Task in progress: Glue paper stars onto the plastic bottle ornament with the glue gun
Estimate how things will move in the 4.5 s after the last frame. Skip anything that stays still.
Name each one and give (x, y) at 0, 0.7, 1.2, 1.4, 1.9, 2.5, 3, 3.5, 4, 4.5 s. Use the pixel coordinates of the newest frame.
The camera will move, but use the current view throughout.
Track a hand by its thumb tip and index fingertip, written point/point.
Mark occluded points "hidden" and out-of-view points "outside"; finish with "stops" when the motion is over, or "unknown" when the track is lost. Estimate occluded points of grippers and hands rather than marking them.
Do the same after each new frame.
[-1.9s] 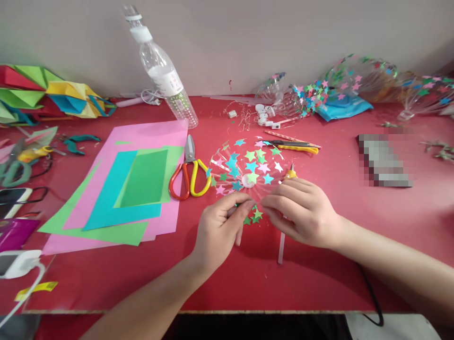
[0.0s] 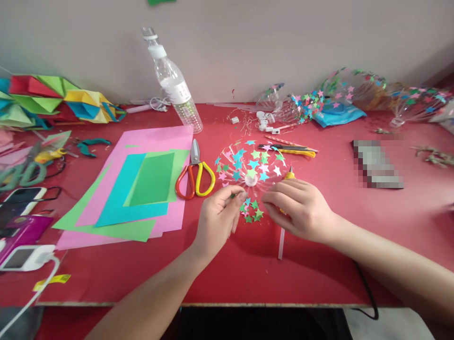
yellow hot glue gun: (289, 178) (289, 178) (289, 178) (289, 178) (289, 178) (289, 178) (295, 206) (332, 201) (306, 267) (297, 258)
left hand: (247, 191)/(248, 199) (255, 201)/(256, 204) (253, 205)/(257, 197) (252, 204)/(253, 188) (247, 202)/(249, 185) (253, 209)/(252, 203) (251, 207)/(249, 211) (265, 212)/(261, 220) (273, 230)/(267, 240) (280, 231)/(272, 244)
right hand: (268, 205)/(264, 206) (266, 204)/(263, 202) (264, 201)/(266, 204) (265, 197)/(265, 196) (274, 192)/(267, 185) (303, 201)/(308, 196) (310, 213)/(300, 209) (313, 200)/(313, 195) (284, 240)/(289, 243) (280, 239)/(283, 236)

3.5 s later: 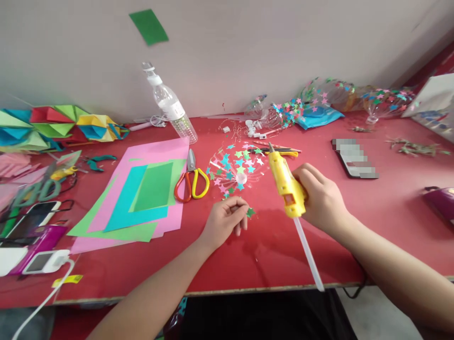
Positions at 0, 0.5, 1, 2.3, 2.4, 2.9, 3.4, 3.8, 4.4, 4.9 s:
yellow hot glue gun: (287, 185) (256, 227) (254, 225) (262, 224) (262, 224) (263, 224) (264, 224) (284, 209) (275, 190) (268, 173)
green paper star: (250, 212) hidden hidden (231, 194) (231, 194) (231, 194) (229, 194) (234, 201) (251, 210) (254, 217)
left hand: (250, 206)/(248, 214) (256, 220)/(252, 229) (259, 218)/(256, 232) (226, 201)/(230, 209) (227, 201)/(230, 210) (226, 201)/(229, 209) (225, 200)/(229, 208) (231, 210)/(235, 218) (247, 212)/(247, 222) (251, 216)/(249, 224)
right hand: (289, 192)/(288, 187) (262, 225)/(266, 227) (259, 225)/(262, 223) (262, 232)/(273, 233) (262, 232)/(273, 233) (263, 231)/(276, 234) (263, 230)/(276, 234) (275, 212)/(278, 210) (284, 199)/(286, 193) (261, 219)/(258, 219)

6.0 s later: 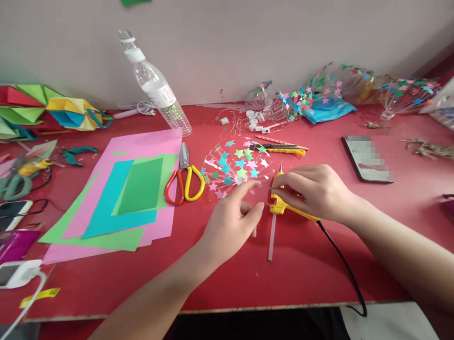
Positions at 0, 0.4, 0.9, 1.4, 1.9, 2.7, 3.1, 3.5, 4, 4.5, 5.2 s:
green paper star: (260, 208) (259, 202) (259, 195) (259, 198) (258, 197) (256, 194) (255, 191) (254, 189) hidden hidden hidden
left hand: (261, 204)/(262, 184) (258, 204)/(260, 192) (255, 206)/(259, 198) (256, 206)/(262, 201) (254, 202)/(264, 194) (253, 196)/(256, 197) (253, 191)/(254, 197) (251, 190)/(251, 196) (252, 189)/(251, 197) (251, 187)/(247, 193) (247, 185)/(243, 192)
right hand: (277, 191)/(277, 191) (271, 197)/(272, 198) (268, 200)/(268, 198) (267, 201)/(268, 200) (266, 198)/(264, 196) (263, 201)/(258, 189) (266, 197)/(264, 188) (265, 198)/(265, 190) (265, 198)/(264, 191) (265, 197)/(264, 193) (267, 196)/(265, 195)

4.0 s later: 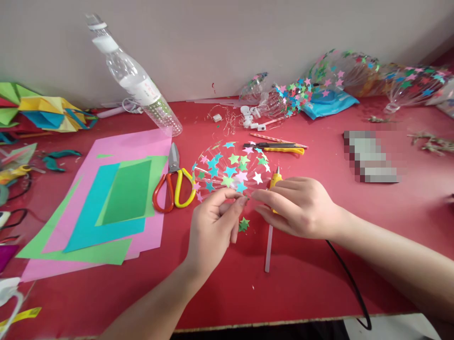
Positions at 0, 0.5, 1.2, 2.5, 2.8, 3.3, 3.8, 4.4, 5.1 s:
left hand: (245, 197)/(245, 206) (244, 195)/(241, 201) (240, 192)/(237, 200) (244, 195)/(242, 203) (244, 198)/(245, 203) (247, 203)/(255, 201) (244, 207)/(251, 202) (238, 208)/(241, 196) (221, 204)/(228, 196)
right hand: (260, 207)/(259, 199) (260, 206)/(259, 201) (262, 205)/(260, 203) (262, 206)/(260, 203) (263, 205)/(259, 204) (259, 204)/(254, 197) (258, 201)/(256, 200) (262, 200)/(255, 190) (255, 205)/(246, 205)

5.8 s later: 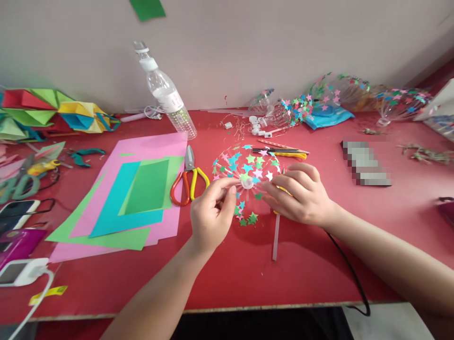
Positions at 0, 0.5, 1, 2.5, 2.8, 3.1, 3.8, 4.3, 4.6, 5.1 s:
yellow hot glue gun: (282, 192) (282, 192) (280, 195) (279, 227) (296, 227) (287, 236) (281, 234) (277, 241) (275, 245) (272, 246)
green paper star: hidden hidden hidden hidden (258, 226) (236, 205) (237, 204) (236, 206) (236, 207) (236, 211)
left hand: (235, 190)/(239, 184) (252, 218)/(247, 229) (252, 219)/(250, 222) (274, 241)/(267, 238) (259, 228)/(255, 232) (234, 208)/(236, 216) (236, 209)/(238, 219) (236, 210)/(239, 220) (234, 211)/(237, 219) (234, 213)/(236, 222)
right hand: (271, 196)/(261, 192) (293, 191)/(298, 189) (301, 208)/(298, 203) (275, 245)/(288, 244) (283, 245)/(287, 242) (278, 257)/(284, 251) (273, 247)/(282, 249) (272, 245)/(285, 249) (275, 245)/(283, 248) (277, 241)/(283, 246)

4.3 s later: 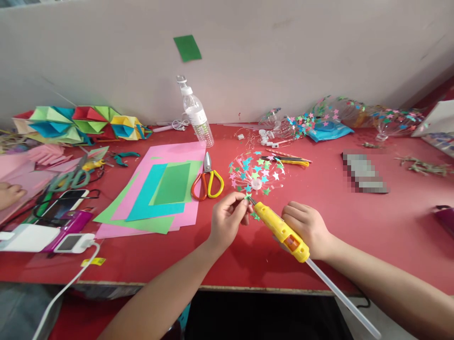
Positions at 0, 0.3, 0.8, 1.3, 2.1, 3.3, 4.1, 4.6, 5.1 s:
yellow hot glue gun: (281, 231) (279, 234) (277, 235) (303, 189) (294, 180) stops
green paper star: (248, 196) (248, 197) (248, 200) (255, 204) (264, 214) (259, 197) (259, 196) (257, 196) (259, 191)
left hand: (248, 199)/(250, 208) (247, 200)/(248, 207) (247, 202)/(247, 209) (253, 206)/(254, 215) (263, 214)/(260, 224) (255, 203)/(261, 195) (255, 201)/(261, 197) (255, 198)/(257, 198) (252, 192)/(252, 197)
right hand: (277, 231)/(287, 235) (279, 230)/(286, 235) (281, 227)/(286, 234) (311, 199)/(315, 198) (271, 216)/(269, 215) (264, 201)/(262, 199) (262, 198)/(262, 199) stops

